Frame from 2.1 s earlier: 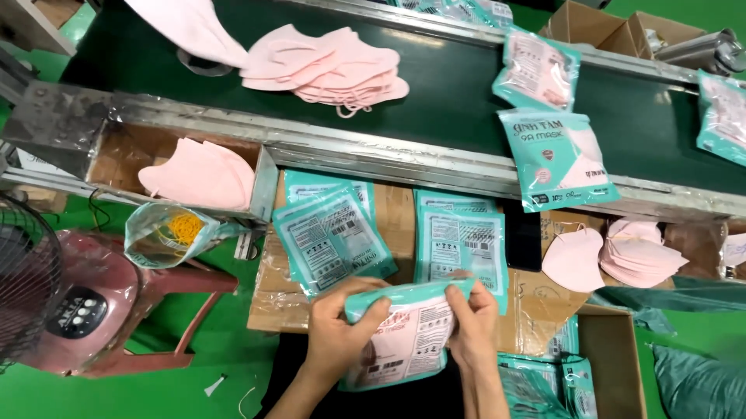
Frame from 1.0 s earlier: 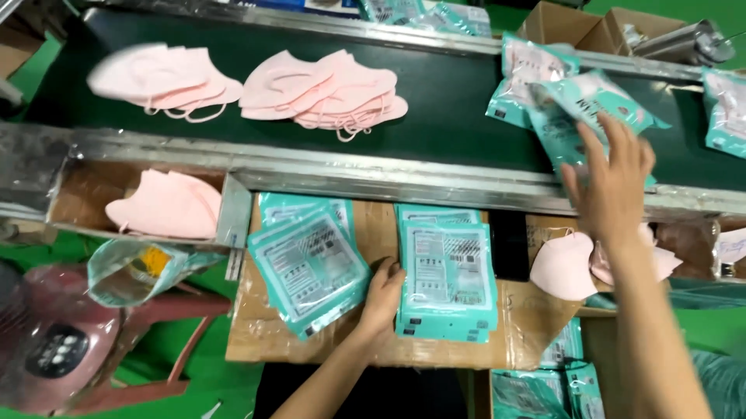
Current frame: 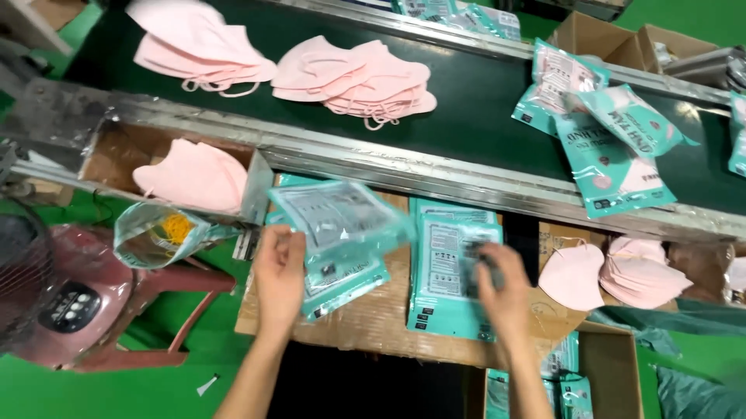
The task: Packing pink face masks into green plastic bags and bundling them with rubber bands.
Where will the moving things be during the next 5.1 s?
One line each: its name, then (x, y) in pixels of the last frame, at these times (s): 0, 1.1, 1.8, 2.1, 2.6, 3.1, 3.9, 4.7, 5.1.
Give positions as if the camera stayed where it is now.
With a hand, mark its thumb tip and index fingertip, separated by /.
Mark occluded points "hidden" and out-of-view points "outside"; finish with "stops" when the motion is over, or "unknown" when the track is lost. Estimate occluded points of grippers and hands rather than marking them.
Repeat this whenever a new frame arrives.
green plastic mask bag: (340, 221) (430, 236) (430, 236) (430, 236) (430, 236) (441, 237) (397, 250) (397, 262) (398, 270)
stack of pink face masks: (353, 79) (358, 214) (364, 303) (363, 307) (425, 295) (457, 299) (407, 318) (426, 300) (397, 269)
left hand: (300, 237)/(296, 234) (315, 230)/(299, 209) (360, 334)/(316, 263) (358, 343)/(318, 272) (362, 301)/(358, 276) (443, 282)/(453, 268) (364, 287)/(379, 277) (409, 309)/(396, 285) (411, 338)/(413, 321)
right hand: (477, 267)/(479, 251) (388, 228)/(402, 158) (355, 332)/(397, 257) (352, 324)/(393, 255) (452, 307)/(466, 292) (493, 299)/(492, 289) (424, 308)/(440, 284) (445, 291)/(484, 273) (429, 305)/(420, 297)

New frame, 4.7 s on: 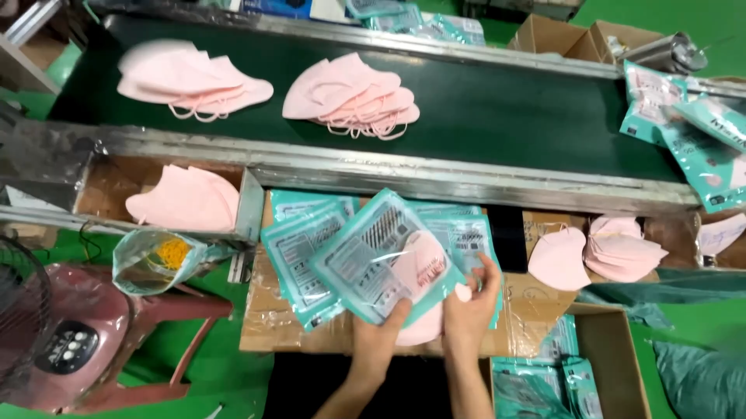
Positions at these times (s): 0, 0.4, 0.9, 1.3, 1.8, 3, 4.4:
green plastic mask bag: (387, 256) (387, 263) (400, 304) (399, 327) (397, 332) (700, 150) (700, 150)
stack of pink face masks: (422, 291) (392, 266) (398, 306) (397, 332) (398, 341) hidden hidden
stack of pink face masks: (196, 81) (196, 81) (196, 81) (196, 81) (196, 81) (196, 81) (387, 212)
left hand: (404, 300)/(390, 279) (410, 328)/(411, 311) (376, 302)/(373, 290) (361, 298)/(366, 290) (386, 309)/(386, 303) (391, 174)/(374, 131) (389, 266)/(411, 238)
right hand: (437, 278)/(472, 256) (424, 294)/(414, 288) (447, 305)/(465, 275) (456, 292)/(453, 283) (425, 307)/(427, 307) (562, 208)/(596, 182) (442, 273)/(472, 234)

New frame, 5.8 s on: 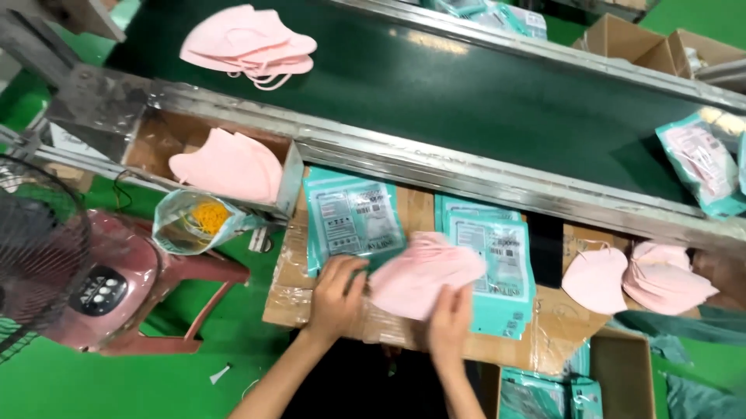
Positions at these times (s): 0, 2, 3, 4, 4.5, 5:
green plastic mask bag: (354, 223) (387, 299) (409, 330) (654, 156) stops
stack of pink face masks: (425, 275) hidden (419, 335) hidden hidden hidden
stack of pink face masks: (247, 44) (247, 44) (247, 44) (456, 265) (394, 295) (464, 259)
left hand: (363, 276)/(363, 256) (388, 307)/(398, 287) (407, 301)/(406, 299) (441, 278)/(453, 230) (392, 311)/(373, 253) (368, 273)/(377, 258)
right hand: (435, 282)/(436, 273) (412, 317)/(426, 303) (452, 301)/(455, 305) (463, 271)/(472, 241) (385, 319)/(432, 255) (477, 261)/(476, 244)

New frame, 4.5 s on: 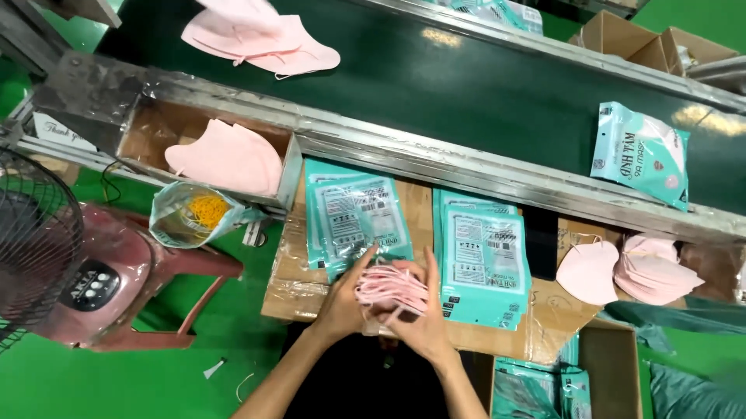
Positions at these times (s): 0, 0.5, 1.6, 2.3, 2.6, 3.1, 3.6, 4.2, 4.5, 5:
green plastic mask bag: (361, 221) (362, 213) (363, 229) (369, 281) (402, 301) (409, 321) (661, 109) (681, 140) stops
stack of pink face masks: (392, 290) (462, 256) (394, 292) (404, 301) (409, 306) (419, 326) hidden hidden hidden hidden
stack of empty green bags: (481, 260) (481, 260) (481, 260) (481, 260) (481, 260) (481, 260) (481, 260) (467, 272) (475, 291) (476, 284)
left hand: (390, 305)/(372, 246) (367, 268)/(376, 252) (368, 278)/(359, 262) (402, 296)/(401, 275) (374, 281)/(375, 269) (404, 297)/(405, 291) (433, 257)/(419, 239) (452, 269)/(447, 255) (443, 279)/(452, 277) (448, 288)/(454, 275)
right hand: (383, 313)/(432, 250) (476, 256)/(476, 239) (406, 277)/(412, 261) (418, 306)/(427, 293) (461, 289)/(472, 270) (454, 297)/(452, 293) (666, 211)/(731, 197) (505, 295)/(528, 284) (537, 308)/(531, 281) (522, 335)/(543, 308)

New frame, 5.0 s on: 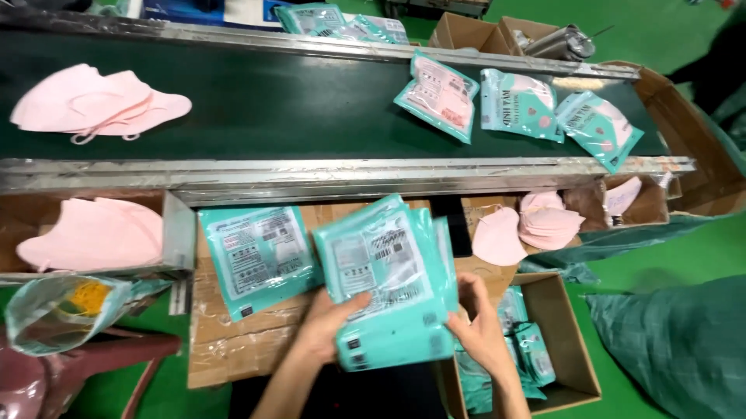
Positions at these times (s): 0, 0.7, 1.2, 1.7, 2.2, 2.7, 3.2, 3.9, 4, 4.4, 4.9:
stack of empty green bags: (387, 283) (372, 287) (367, 280) (382, 303) (371, 267) (365, 265) (376, 285) (409, 281) (409, 276) (392, 289) (323, 378)
left hand: (364, 296)/(369, 281) (349, 320)/(324, 237) (383, 319)/(353, 251) (362, 308)/(350, 281) (341, 289)/(342, 275) (333, 287)/(356, 279) (355, 315)/(349, 296) (370, 300)/(357, 277) (367, 295)/(354, 271) (367, 333)/(368, 311) (340, 358)/(330, 335)
right hand: (440, 313)/(450, 282) (416, 297)/(412, 278) (388, 308)/(372, 254) (439, 314)/(429, 287) (474, 284)/(431, 265) (399, 332)/(357, 321) (411, 292)/(410, 278) (433, 305)/(437, 295) (440, 302)/(441, 293) (435, 289)/(439, 275) (358, 381)/(341, 336)

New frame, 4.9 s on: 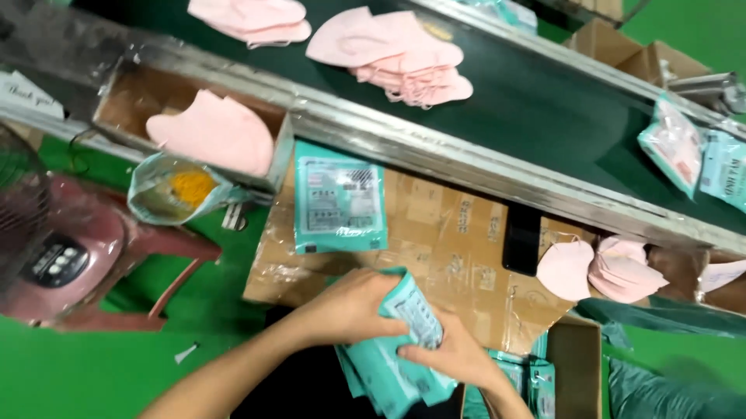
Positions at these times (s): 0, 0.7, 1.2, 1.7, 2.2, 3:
stack of empty green bags: (393, 343) (406, 270) (259, 303) (237, 332) (224, 312) (336, 292)
left hand: (404, 330)/(398, 304) (398, 302)/(390, 265) (271, 325)/(270, 308) (242, 353)/(244, 332) (226, 343)/(229, 317) (329, 310)/(353, 281)
right hand: (406, 357)/(400, 308) (411, 279)/(410, 266) (283, 234)/(274, 208) (218, 193)/(222, 192) (160, 157)/(159, 157) (443, 263)/(426, 243)

